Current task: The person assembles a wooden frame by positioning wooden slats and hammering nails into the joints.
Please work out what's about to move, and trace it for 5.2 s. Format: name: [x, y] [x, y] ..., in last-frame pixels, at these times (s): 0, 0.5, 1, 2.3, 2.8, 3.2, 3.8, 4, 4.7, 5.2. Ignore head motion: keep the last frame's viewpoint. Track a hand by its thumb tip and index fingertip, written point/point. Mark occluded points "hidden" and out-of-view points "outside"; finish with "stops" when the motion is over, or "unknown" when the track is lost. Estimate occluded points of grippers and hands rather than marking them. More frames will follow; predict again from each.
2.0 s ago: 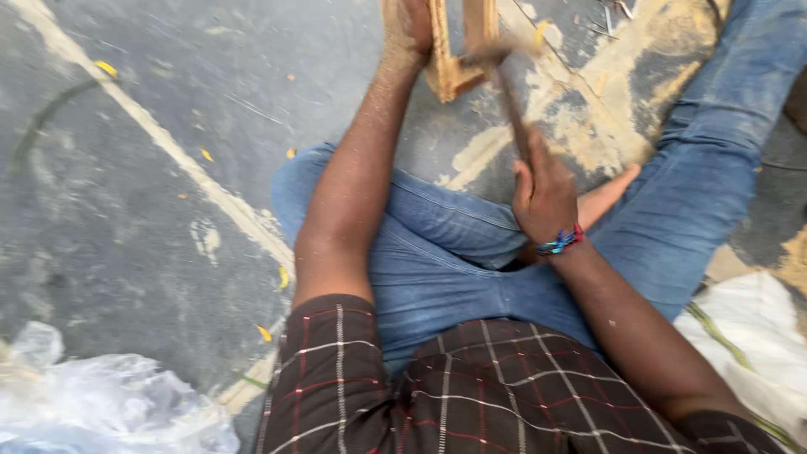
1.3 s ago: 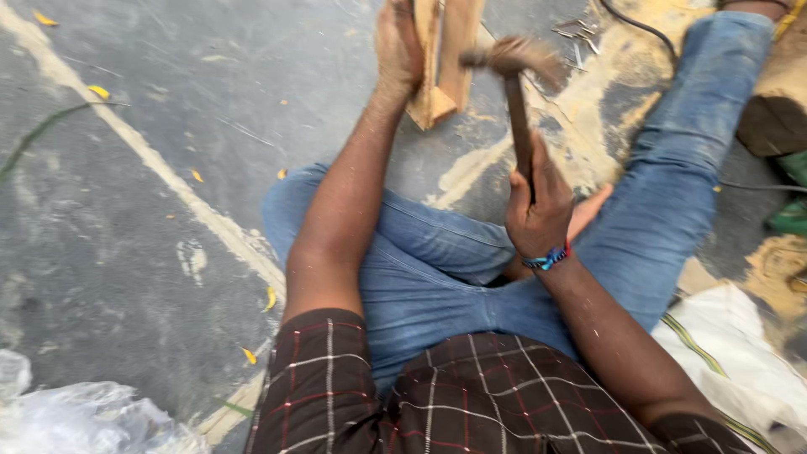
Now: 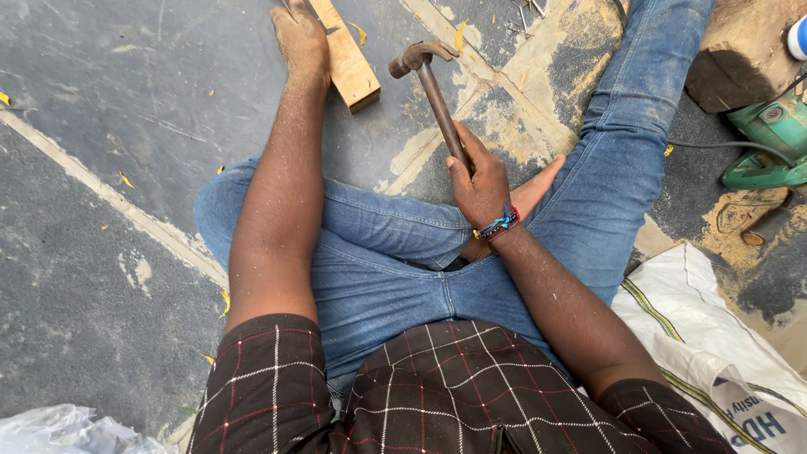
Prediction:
rectangular wooden frame: [339, 44] [339, 42] [326, 34] [323, 38] [318, 39] [321, 37] [328, 34] [328, 32] [340, 31] [331, 30]
claw hammer: [435, 98] [468, 90] [492, 78] [398, 100] [390, 95] [387, 102] [430, 75] [398, 99] [449, 75] [409, 82]
left hand: outside/[293, 8] outside/[291, 9] outside/[293, 10] [325, 33]/[348, 44] [315, 25]/[347, 42] [314, 23]/[346, 38] [321, 21]/[343, 43] [320, 20]/[345, 40] [329, 17]/[352, 38] [323, 20]/[352, 46]
right hand: [450, 159]/[458, 119] [463, 158]/[488, 114] [475, 150]/[501, 108] [436, 145]/[425, 100] [432, 143]/[426, 97] [431, 149]/[419, 105] [450, 134]/[454, 93] [439, 145]/[424, 101] [452, 136]/[450, 95] [441, 135]/[434, 94]

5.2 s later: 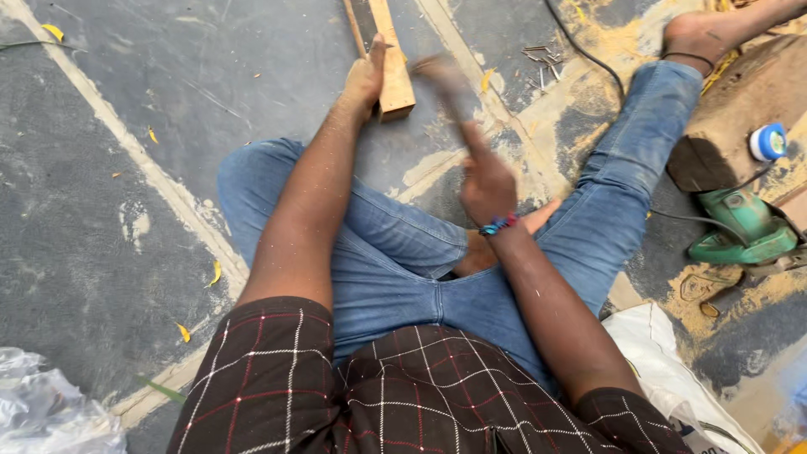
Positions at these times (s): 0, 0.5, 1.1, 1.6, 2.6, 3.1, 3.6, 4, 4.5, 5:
rectangular wooden frame: [380, 48] [381, 45] outside [425, 76] [690, 268] [683, 123] [539, 144] [522, 117] [448, 23] [407, 71]
claw hammer: [456, 107] [446, 115] [488, 150] [488, 128] [499, 160] [506, 179] stops
left hand: [378, 38]/[392, 67] [378, 32]/[393, 60] [365, 15]/[394, 20] [358, 88]/[410, 83] [573, 241]/[547, 131] [584, 131]/[587, 17] [522, 111]/[497, 93] [500, 60]/[489, 84] outside/[431, 1] [394, 41]/[395, 38]
right hand: [471, 160]/[476, 123] [470, 161]/[473, 125] [495, 186]/[499, 159] [503, 169]/[506, 140] [659, 168]/[672, 100] [671, 104]/[690, 50] [592, 93]/[571, 70] [579, 96]/[561, 72] [610, 92]/[610, 78] [541, 126]/[599, 104]

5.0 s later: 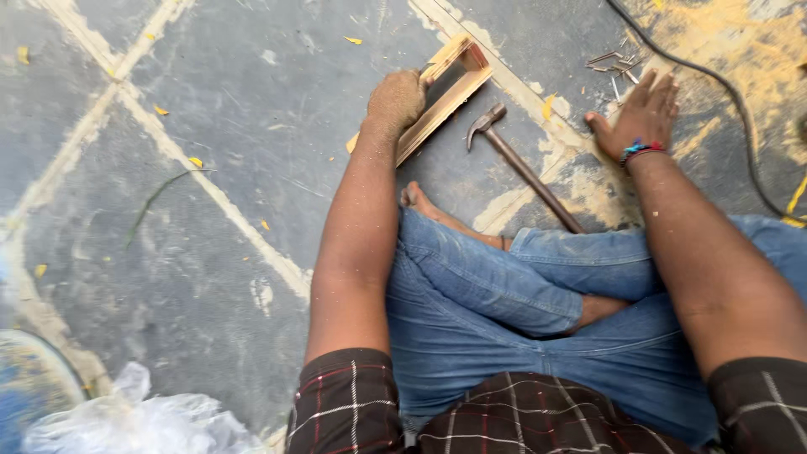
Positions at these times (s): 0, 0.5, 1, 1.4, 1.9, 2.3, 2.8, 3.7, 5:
bunch of metal nails: [613, 69] [592, 78] [572, 86] [572, 89] [545, 79] [524, 128] [509, 126] [494, 114] [490, 112]
left hand: [411, 83]/[415, 80] [414, 88]/[412, 87] [418, 81]/[418, 74] [463, 84]/[474, 76] [488, 82]/[518, 87] [519, 103]/[526, 110] [508, 107]/[514, 113] [479, 85]/[495, 99] [478, 101]/[491, 106]
right hand: [582, 114]/[648, 74] [572, 86]/[583, 53] [582, 103]/[563, 85] [579, 94]/[572, 88] [542, 92]/[547, 71] [575, 111]/[612, 68] [568, 103]/[564, 98] [559, 91]/[580, 72] [556, 96]/[558, 94]

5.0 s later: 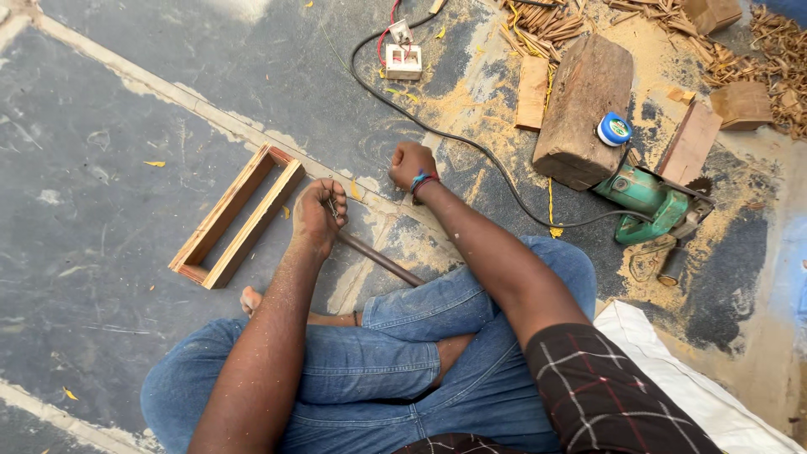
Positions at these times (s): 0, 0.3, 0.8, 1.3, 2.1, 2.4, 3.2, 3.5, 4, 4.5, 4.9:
bunch of metal nails: [332, 206] [349, 215] [322, 206] [315, 204] [324, 215] [315, 210] [318, 213] [319, 211] hidden hidden hidden
small yellow leaf: [354, 190] [354, 190] [354, 190] [361, 216] [316, 206] [304, 196] [301, 201] [303, 197] [330, 197] stops
left hand: [324, 193]/[337, 195] [336, 193]/[351, 193] [304, 172]/[317, 186] [288, 171]/[310, 187] [303, 183]/[318, 192] [290, 177]/[306, 189] [296, 179]/[309, 191] [302, 179]/[314, 190] [333, 170]/[350, 182] [337, 174]/[351, 186] [333, 179]/[344, 193]
right hand: [393, 168]/[394, 166] [360, 191]/[358, 180] [395, 179]/[391, 178] [373, 213]/[377, 212] [381, 206]/[400, 164] [354, 207]/[351, 167] [361, 197]/[346, 191] [370, 195]/[367, 192] [386, 193]/[383, 193] [388, 179]/[387, 175] [380, 197]/[382, 154]

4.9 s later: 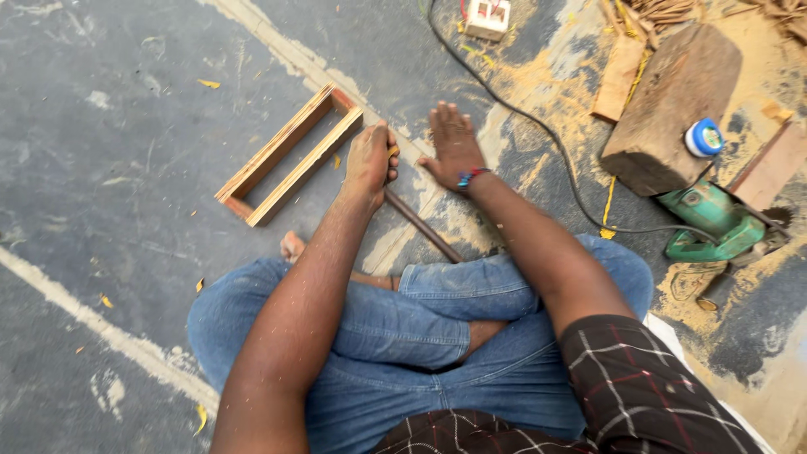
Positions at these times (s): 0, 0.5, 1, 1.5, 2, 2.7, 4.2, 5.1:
left hand: [382, 124]/[392, 142] [387, 131]/[394, 146] [390, 131]/[397, 149] [388, 131]/[393, 149] [388, 133]/[394, 152] [392, 141]/[397, 157] [391, 145]/[395, 168] outside
right hand: [421, 155]/[435, 107] [438, 154]/[426, 143] [443, 142]/[440, 138] [485, 109]/[485, 104] [450, 130]/[452, 130] [470, 118]/[472, 130] [397, 178]/[392, 179] [805, 440]/[799, 399]

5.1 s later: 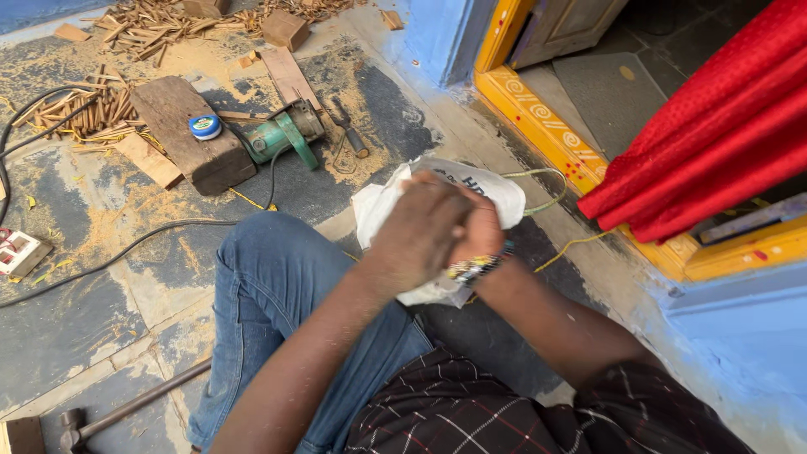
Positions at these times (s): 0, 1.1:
white woven bag with green handles: [435, 227] [418, 203]
left hand: [460, 233]/[468, 201] [166, 360]/[153, 346]
right hand: [457, 185]/[423, 178] [370, 171]/[379, 160]

